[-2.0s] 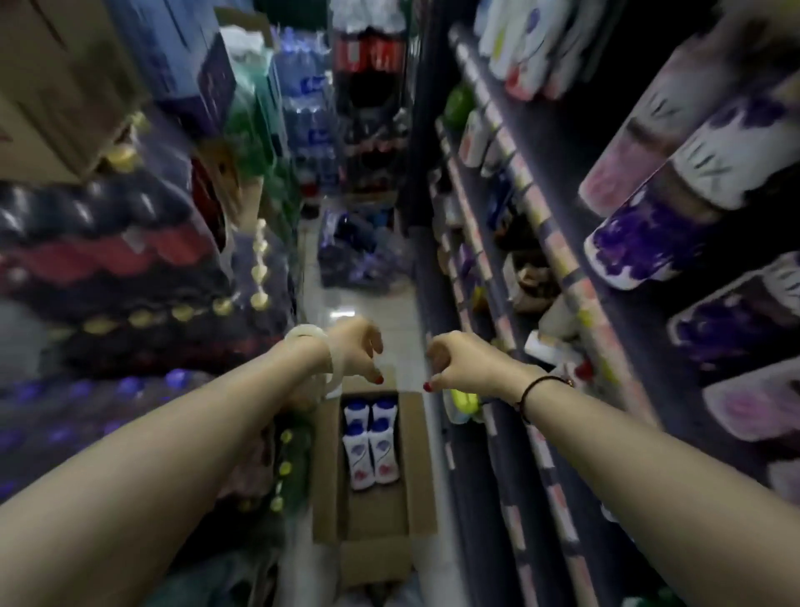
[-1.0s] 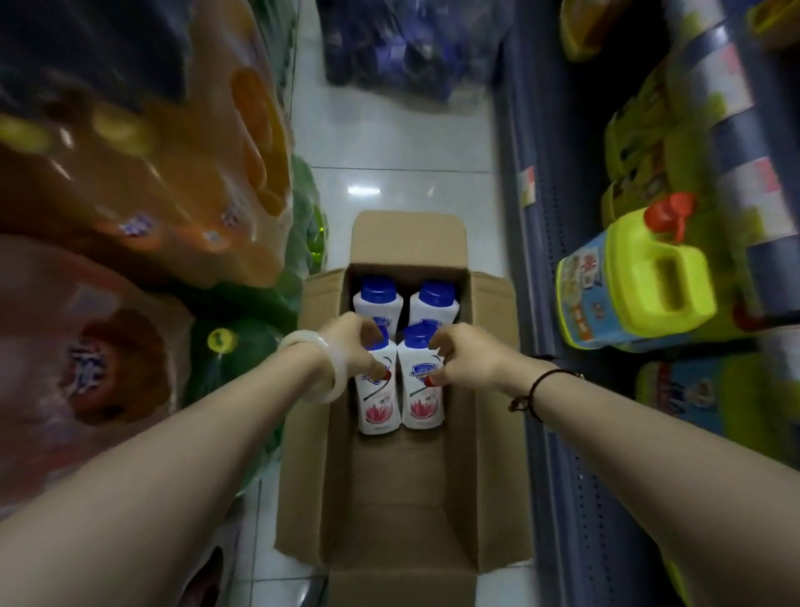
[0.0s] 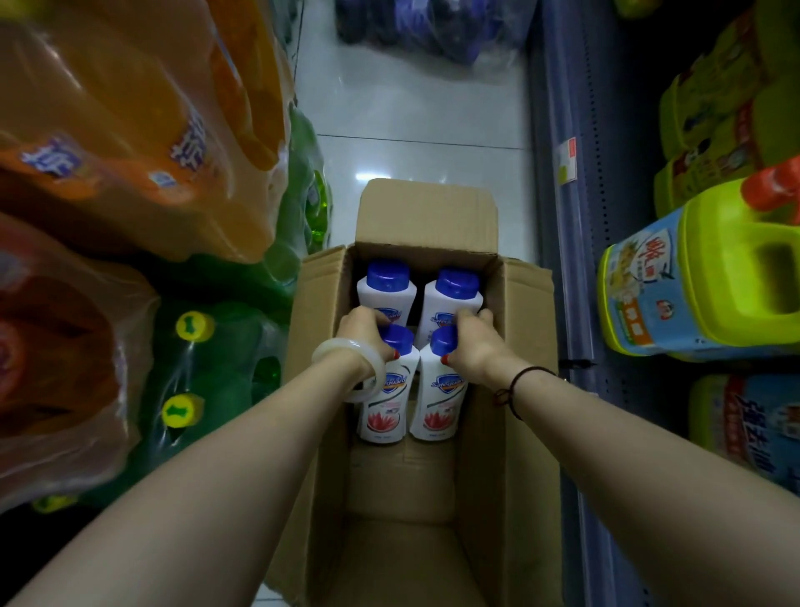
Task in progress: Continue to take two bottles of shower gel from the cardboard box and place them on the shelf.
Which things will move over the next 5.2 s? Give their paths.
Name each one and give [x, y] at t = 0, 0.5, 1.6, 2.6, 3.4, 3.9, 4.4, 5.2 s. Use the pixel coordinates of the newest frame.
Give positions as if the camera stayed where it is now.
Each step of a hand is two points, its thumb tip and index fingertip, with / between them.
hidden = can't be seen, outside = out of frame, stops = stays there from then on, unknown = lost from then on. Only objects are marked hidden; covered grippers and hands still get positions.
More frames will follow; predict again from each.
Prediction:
white Safeguard shower gel bottle with pink aloe label: [389, 388] [386, 391] [384, 371] hidden hidden hidden hidden hidden

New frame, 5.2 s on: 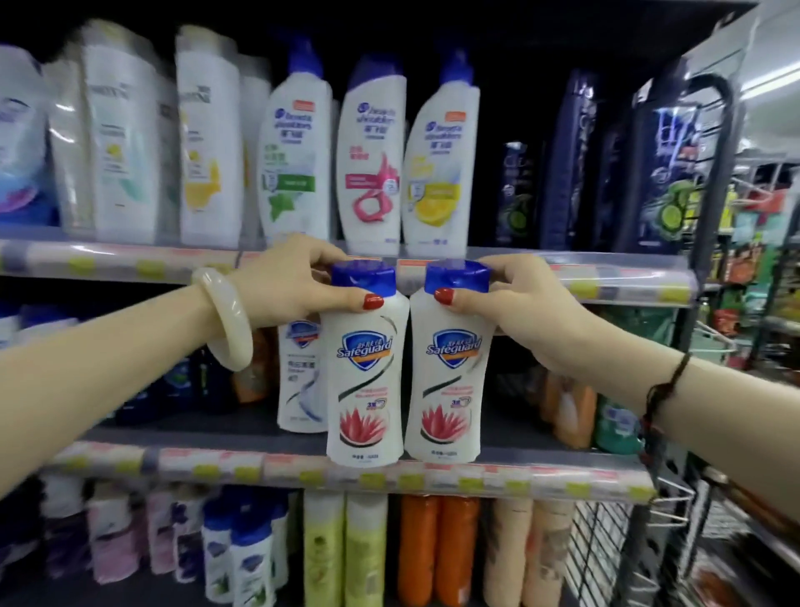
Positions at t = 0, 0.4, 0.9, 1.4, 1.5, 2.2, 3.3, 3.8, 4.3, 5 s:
white Safeguard shower gel bottle with pink aloe label: [365, 369] [439, 373] [439, 371] [437, 370] [441, 379] [455, 382] [452, 362] [449, 354] stops
white Safeguard shower gel bottle with pink aloe label: [449, 368] [512, 376] [511, 379] [511, 379] [516, 383] [525, 390] [511, 366] [504, 357] stops
left hand: [378, 303]/[379, 282] [456, 332]/[442, 308] [448, 342]/[442, 303] [434, 383]/[435, 347] [439, 387]/[442, 354] [454, 375]/[452, 360] [458, 370]/[438, 340] [453, 361]/[433, 333] [454, 359]/[434, 334] [362, 421]/[370, 403]
right hand: [436, 295]/[436, 280] [507, 324]/[505, 298] [510, 327]/[514, 300] [499, 384]/[508, 348] [506, 379]/[513, 348] [516, 373]/[516, 357] [500, 365]/[509, 347] [495, 353]/[499, 338] [497, 354]/[499, 343] [435, 418]/[445, 418]

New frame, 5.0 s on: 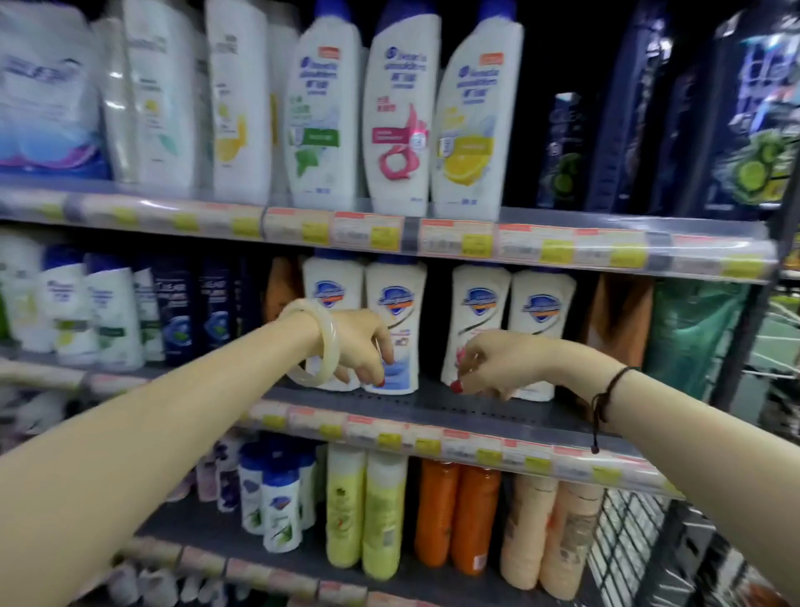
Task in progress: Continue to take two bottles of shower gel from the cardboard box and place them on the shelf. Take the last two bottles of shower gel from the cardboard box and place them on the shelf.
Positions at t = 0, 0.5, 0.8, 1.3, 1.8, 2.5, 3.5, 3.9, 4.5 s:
left hand: [380, 381]/[390, 366] [86, 475]/[94, 457] outside outside outside outside outside outside outside
right hand: [454, 385]/[465, 387] [147, 455]/[154, 429] outside/[17, 521] outside outside outside outside outside outside

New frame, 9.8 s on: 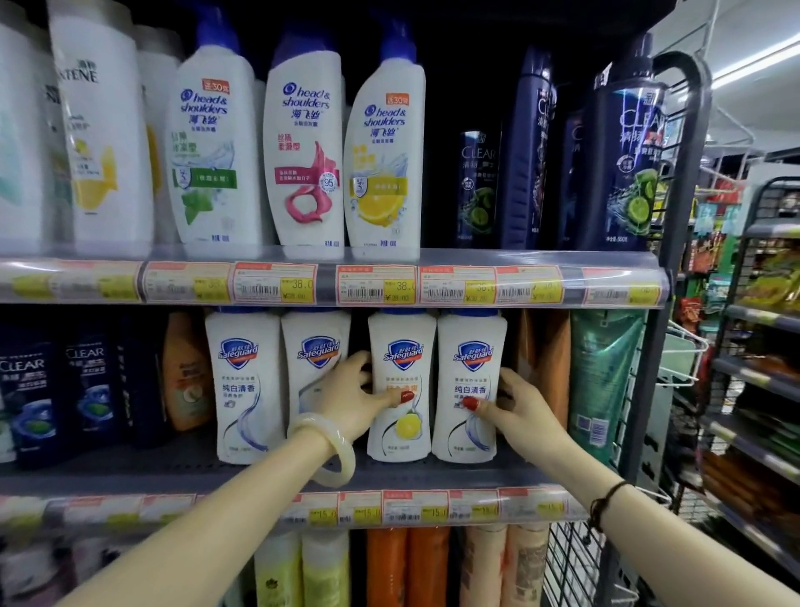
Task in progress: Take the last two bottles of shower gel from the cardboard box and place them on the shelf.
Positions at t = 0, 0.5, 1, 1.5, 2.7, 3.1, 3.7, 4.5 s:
left hand: [406, 391]/[384, 356] [415, 421]/[388, 354] [420, 419]/[391, 355] [417, 419]/[391, 357] [203, 439]/[205, 401] [243, 430]/[245, 375] [245, 424]/[254, 367] [241, 424]/[245, 374]
right hand: [466, 400]/[468, 373] [460, 411]/[469, 368] [467, 406]/[468, 376] [467, 405]/[469, 378] [307, 426]/[340, 400] [305, 423]/[344, 378] [302, 420]/[321, 381] [301, 432]/[337, 403]

